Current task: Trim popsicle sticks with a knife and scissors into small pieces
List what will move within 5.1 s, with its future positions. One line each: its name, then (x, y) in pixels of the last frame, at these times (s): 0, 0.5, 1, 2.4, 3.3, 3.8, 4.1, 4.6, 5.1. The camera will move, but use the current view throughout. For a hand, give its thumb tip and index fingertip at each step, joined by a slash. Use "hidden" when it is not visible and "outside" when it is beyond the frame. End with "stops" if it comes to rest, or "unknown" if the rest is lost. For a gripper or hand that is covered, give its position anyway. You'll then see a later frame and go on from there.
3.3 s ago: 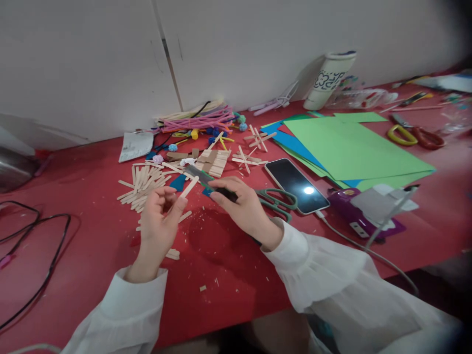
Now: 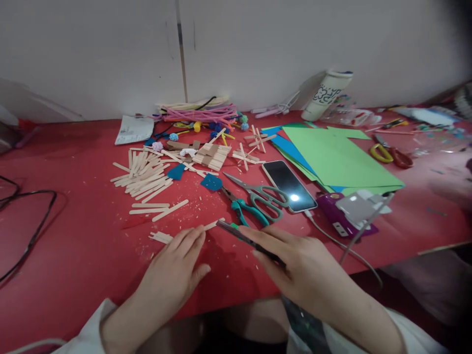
green and black utility knife: (254, 245) (255, 242) (234, 226) (262, 234) (234, 225) (258, 227) (262, 233) (260, 235) (254, 238)
wooden popsicle stick: (209, 226) (219, 224) stops
left hand: (202, 258)/(205, 234) (216, 256)/(216, 228) (217, 254)/(217, 229) (215, 254)/(216, 232) (216, 254)/(217, 229) (216, 254)/(217, 231) (214, 252)/(216, 233) stops
right hand: (262, 246)/(239, 227) (264, 243)/(241, 226) (259, 249)/(239, 231) (262, 235)/(242, 219) (255, 238)/(237, 229) (255, 230)/(237, 221) (256, 233)/(244, 222) (262, 237)/(242, 221) (260, 240)/(238, 222)

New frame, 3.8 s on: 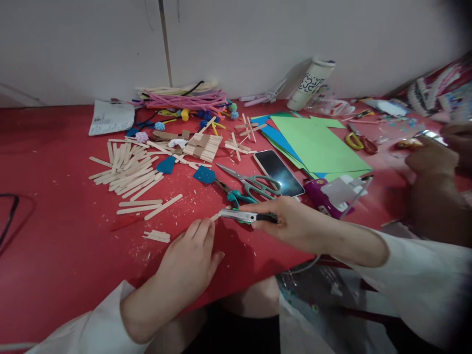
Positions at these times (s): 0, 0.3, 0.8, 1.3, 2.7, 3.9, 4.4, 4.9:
green and black utility knife: (257, 217) (259, 222) (259, 225) (254, 228) (234, 217) (248, 215) (249, 215) (262, 225)
right hand: (254, 221)/(235, 213) (255, 224)/(240, 213) (261, 227)/(240, 213) (259, 230)/(237, 214) (249, 224)/(232, 220) (254, 219)/(239, 224) (252, 219)/(238, 225) (255, 226)/(242, 215)

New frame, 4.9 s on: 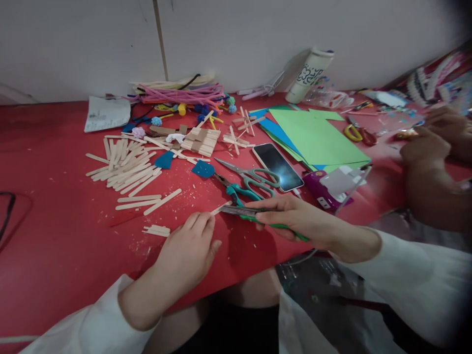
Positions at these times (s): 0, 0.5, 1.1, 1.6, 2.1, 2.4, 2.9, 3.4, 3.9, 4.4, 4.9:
green and black utility knife: (262, 216) (250, 190) (225, 172) (220, 169) (209, 178) (209, 176) (209, 171) (213, 174) (215, 171) (232, 168) (227, 189)
wooden popsicle stick: (217, 210) (218, 211) (207, 181) (207, 171) (193, 175) (193, 173) (196, 175) (196, 173) (204, 174) (200, 173) (189, 167)
left hand: (214, 238)/(214, 220) (205, 217)/(204, 218) (199, 175)/(197, 179) (206, 179)/(202, 181) (195, 181)/(193, 188) (194, 182)/(196, 191) (193, 183)/(194, 190) (183, 182)/(179, 202) (196, 185)/(193, 174) (193, 180)/(191, 189) (184, 175)/(185, 181)
right hand: (254, 217)/(242, 208) (247, 196)/(235, 176) (215, 177)/(212, 184) (217, 174)/(210, 180) (210, 190)/(196, 190) (210, 193)/(196, 189) (213, 185)/(200, 189) (214, 178)/(203, 187) (219, 177)/(212, 188) (228, 174)/(216, 158) (234, 195)/(217, 177)

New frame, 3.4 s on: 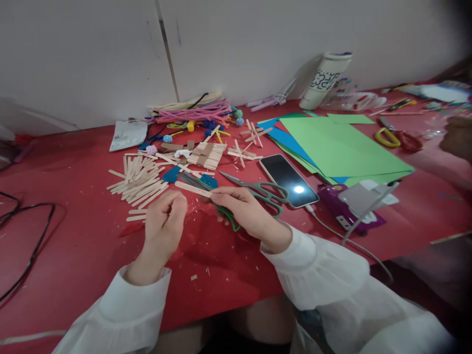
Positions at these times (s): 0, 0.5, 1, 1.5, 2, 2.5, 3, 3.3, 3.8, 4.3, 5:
green and black utility knife: (211, 191) (213, 188) (228, 185) (222, 206) (211, 202) (233, 207) (221, 210) (206, 202) (208, 200) stops
left hand: (180, 199)/(174, 219) (192, 202)/(188, 192) (192, 197)/(191, 204) (184, 192)/(185, 197) (184, 194)/(185, 203) stops
right hand: (211, 195)/(202, 203) (216, 194)/(210, 204) (224, 192)/(213, 176) (229, 212)/(212, 194) (230, 219)/(211, 201) (230, 212)/(217, 193) (229, 215)/(210, 199) (231, 223)/(209, 204) (231, 219)/(211, 200) stops

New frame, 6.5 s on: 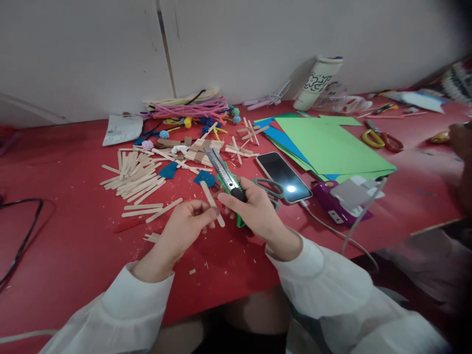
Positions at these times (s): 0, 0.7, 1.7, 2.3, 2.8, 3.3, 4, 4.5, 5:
green and black utility knife: (232, 187) (251, 225) (239, 244) (230, 240) (228, 238) (222, 234) (250, 233) (251, 233) (231, 234)
wooden popsicle stick: (212, 204) (198, 227) (210, 230) (209, 230) stops
left hand: (221, 211)/(215, 221) (190, 233)/(180, 239) (199, 232)/(200, 239) stops
right hand: (218, 195)/(224, 193) (247, 231)/(239, 209) (250, 249)/(231, 235) (249, 252)/(228, 233) (249, 253)/(228, 234) (251, 259)/(225, 235) (245, 238)/(230, 226) (248, 239)/(233, 227) (246, 235)/(222, 228)

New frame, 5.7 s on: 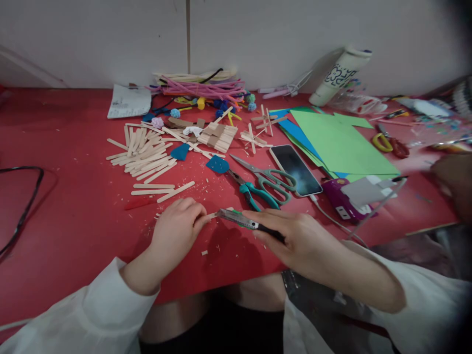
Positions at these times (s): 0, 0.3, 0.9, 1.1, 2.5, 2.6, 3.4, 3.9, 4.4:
green and black utility knife: (258, 227) (263, 227) (265, 224) (273, 221) (237, 170) (231, 178) (237, 188) (235, 192) (235, 187)
wooden popsicle stick: (214, 214) (222, 213) (225, 212) (226, 212) (208, 153) (210, 154) (228, 169) (231, 176) (223, 167)
left hand: (209, 217)/(201, 222) (212, 219)/(213, 219) (213, 231)/(218, 222) (214, 229)/(217, 223) (211, 163)/(205, 163) (212, 163)/(207, 164) (219, 184)/(225, 183) (222, 186)/(228, 185) (222, 179)/(220, 177)
right hand: (259, 228)/(240, 213) (273, 228)/(252, 216) (270, 229)/(247, 215) (265, 226)/(251, 214) (233, 176)/(224, 158) (229, 182)/(218, 167) (230, 172)/(232, 185) (231, 185)/(235, 187) (235, 178)/(237, 187)

